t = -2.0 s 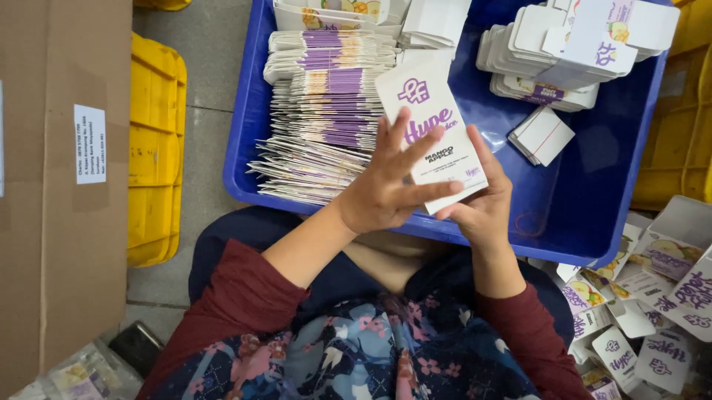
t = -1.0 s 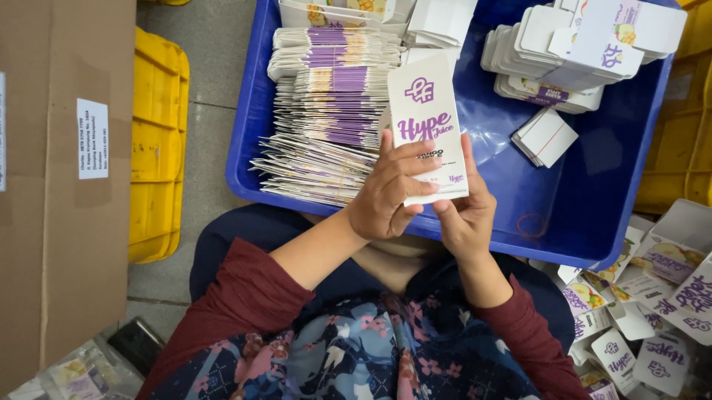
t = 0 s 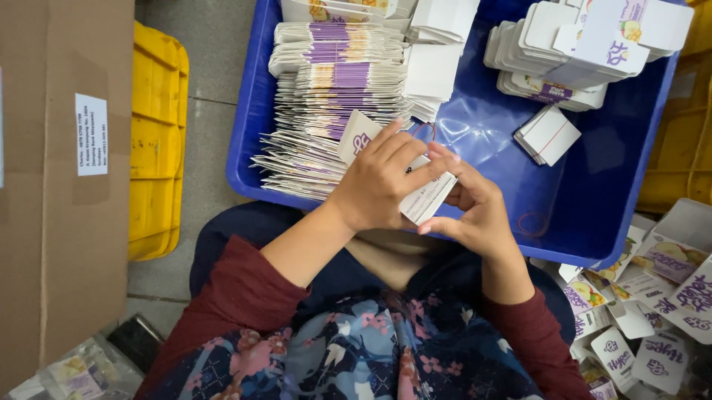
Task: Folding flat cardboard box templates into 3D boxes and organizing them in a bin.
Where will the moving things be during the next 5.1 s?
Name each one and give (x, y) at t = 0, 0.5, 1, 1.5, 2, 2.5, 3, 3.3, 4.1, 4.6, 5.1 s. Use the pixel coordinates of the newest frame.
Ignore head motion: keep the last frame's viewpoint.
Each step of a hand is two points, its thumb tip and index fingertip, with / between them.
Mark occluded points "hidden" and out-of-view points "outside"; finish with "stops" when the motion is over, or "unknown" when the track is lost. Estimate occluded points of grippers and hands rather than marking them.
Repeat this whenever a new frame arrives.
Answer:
white and purple Hype Juice carton: (398, 167) (396, 169) (398, 171) (395, 157) (381, 104) (343, 78) (355, 74) (363, 80) (409, 150) (405, 125) (412, 134)
white cardboard insert: (431, 70) (431, 70) (431, 70) (431, 70) (431, 70) (431, 70) (443, 68) (470, 56) (456, 166) (499, 133) (516, 158)
left hand: (447, 220)/(449, 158) (433, 208)/(448, 155) (436, 210)/(452, 156) (431, 183)/(450, 152) (404, 176)/(397, 134) (384, 113)/(348, 66) (395, 120)/(358, 69) (396, 134)/(379, 82) (389, 199)/(400, 165) (395, 164)/(401, 82) (387, 143)/(406, 104)
right hand: (416, 232)/(433, 157) (422, 217)/(426, 161) (423, 218)/(430, 165) (430, 230)/(435, 143) (461, 155)/(437, 121) (447, 106)/(455, 103) (442, 86)/(452, 92) (480, 78)/(478, 70) (423, 169)/(449, 140) (511, 133)/(507, 111) (507, 161)/(510, 142)

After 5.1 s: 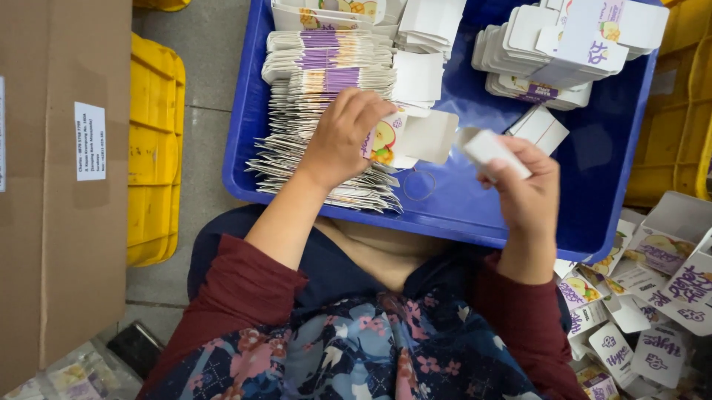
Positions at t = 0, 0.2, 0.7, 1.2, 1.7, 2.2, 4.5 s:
white and purple Hype Juice carton: (400, 138) (401, 140) (398, 148) (400, 156) (399, 164) (398, 162) hidden
white cardboard insert: (494, 154) (456, 159) (434, 159) (424, 170) hidden hidden hidden
left hand: (377, 147)/(393, 109) (381, 144)/(401, 113) (384, 147)/(410, 127) (385, 159)/(413, 136) (386, 174)/(413, 148) (391, 179)/(412, 146) (308, 72)/(311, 56)
right hand: (493, 161)/(495, 142) (448, 165)/(456, 146) (436, 165)/(431, 151) (432, 186)/(433, 166) (418, 184)/(417, 169) (409, 179)/(411, 174) (635, 165)/(662, 160)

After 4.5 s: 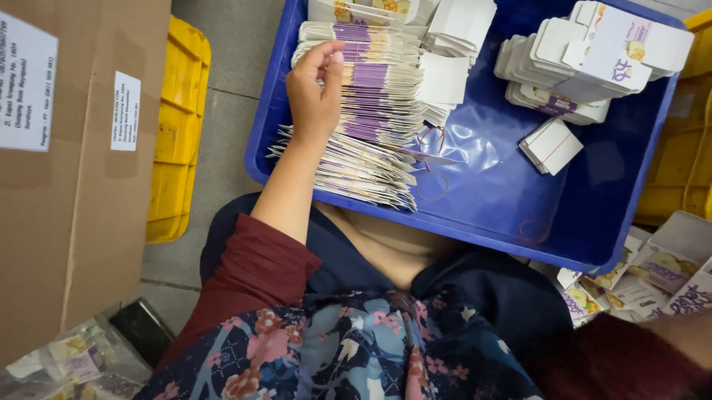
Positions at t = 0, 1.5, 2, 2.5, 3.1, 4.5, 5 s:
white and purple Hype Juice carton: hidden (417, 113) (400, 128) (443, 128) (444, 142) (442, 164) (446, 175)
left hand: (339, 61)/(343, 44) (397, 143)/(411, 103) (399, 168)/(425, 112) (416, 165)/(408, 70) (447, 166)/(423, 97) (436, 167)/(441, 133) (440, 183)/(451, 150)
right hand: (652, 180)/(680, 176) (471, 155)/(477, 142) (417, 185)/(455, 132) (433, 181)/(438, 147) (470, 201)/(456, 156) (446, 175)/(470, 140) (488, 160)/(530, 119)

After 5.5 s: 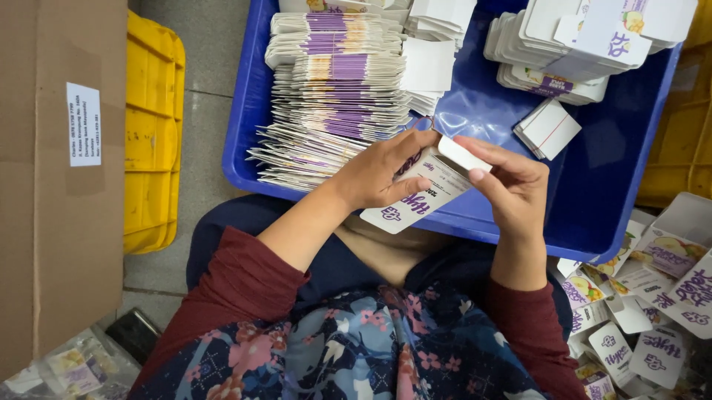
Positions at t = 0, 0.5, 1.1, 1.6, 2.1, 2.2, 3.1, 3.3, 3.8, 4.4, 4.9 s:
white and purple Hype Juice carton: (427, 183) (421, 180) (417, 182) (420, 180) (419, 186) (415, 177) (365, 89) (359, 84) (360, 86) (406, 138) (403, 137)
white cardboard insert: (427, 64) (427, 64) (427, 64) (427, 64) (427, 64) (427, 64) (427, 64) (427, 64) (450, 68) (463, 162) (460, 159)
left hand: (430, 185)/(444, 140) (427, 182)/(433, 125) (423, 177)/(438, 126) (425, 179)/(441, 144) (424, 164)/(431, 126) (414, 138)/(419, 107) (389, 127)/(383, 93) (385, 117)/(374, 80) (378, 122)/(374, 88) (398, 173)/(412, 149) (388, 170)/(405, 144)
right hand: (472, 174)/(473, 147) (463, 171)/(468, 152) (441, 178)/(454, 153) (445, 168)/(451, 155) (452, 193)/(458, 140) (460, 168)/(474, 122) (452, 103)/(465, 90) (444, 89)/(463, 87) (472, 86)/(473, 89) (440, 151)/(450, 128) (423, 153)/(441, 128)

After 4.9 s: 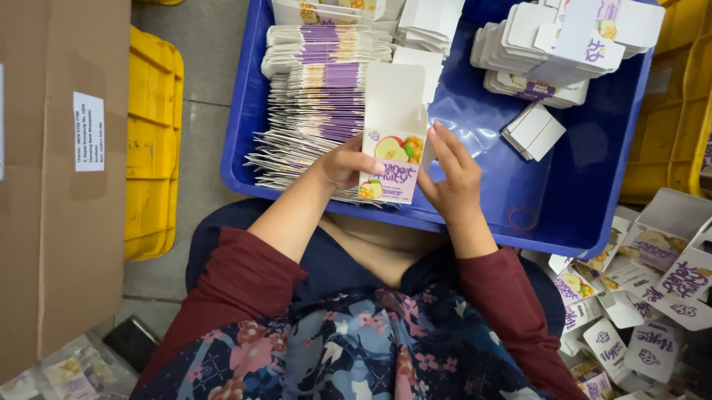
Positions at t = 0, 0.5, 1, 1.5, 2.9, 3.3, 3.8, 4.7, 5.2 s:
white and purple Hype Juice carton: (393, 140) (402, 154) (402, 141) (407, 144) (413, 153) (417, 155) (419, 155) (418, 157) (420, 162)
white cardboard insert: (429, 150) (449, 140) (463, 152) (449, 169) hidden hidden hidden hidden hidden
left hand: (379, 173)/(395, 147) (389, 198)/(404, 168) (406, 156)/(400, 90) (396, 142)/(396, 105) (408, 143)/(416, 133) (411, 143)/(417, 132) (416, 145)/(418, 124) (420, 154)/(414, 127) (418, 153)/(421, 139)
right hand: (413, 156)/(429, 130) (431, 147)/(452, 131) (460, 172)/(476, 136) (444, 187)/(460, 155) (432, 185)/(456, 169) (429, 195)/(437, 191) (440, 192)/(449, 176) (445, 184)/(464, 167) (434, 177)/(468, 173)

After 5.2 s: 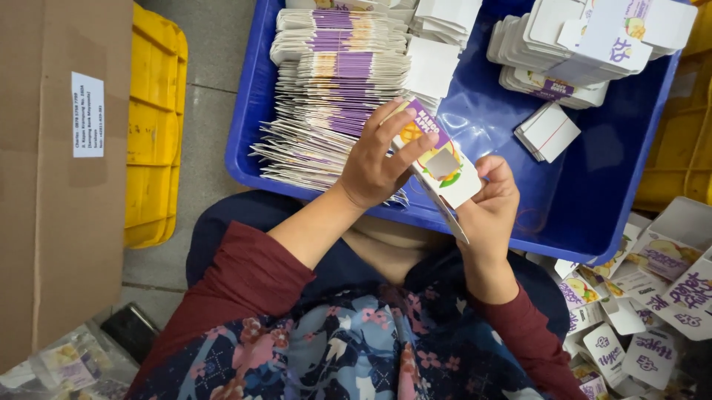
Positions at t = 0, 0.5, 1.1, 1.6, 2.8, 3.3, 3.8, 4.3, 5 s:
white and purple Hype Juice carton: (434, 159) (427, 142) (431, 150) (441, 146) hidden hidden hidden hidden hidden
left hand: (432, 149)/(437, 136) (426, 156)/(421, 104) (436, 197)/(427, 148) (441, 192)/(427, 128) (381, 149)/(380, 133) (389, 149)/(388, 145) (381, 118)/(387, 112) (366, 130)/(370, 129) (375, 116)/(374, 124)
right hand: (447, 175)/(482, 172) (488, 170)/(516, 167) (445, 240)/(450, 136) (425, 191)/(472, 117) unknown

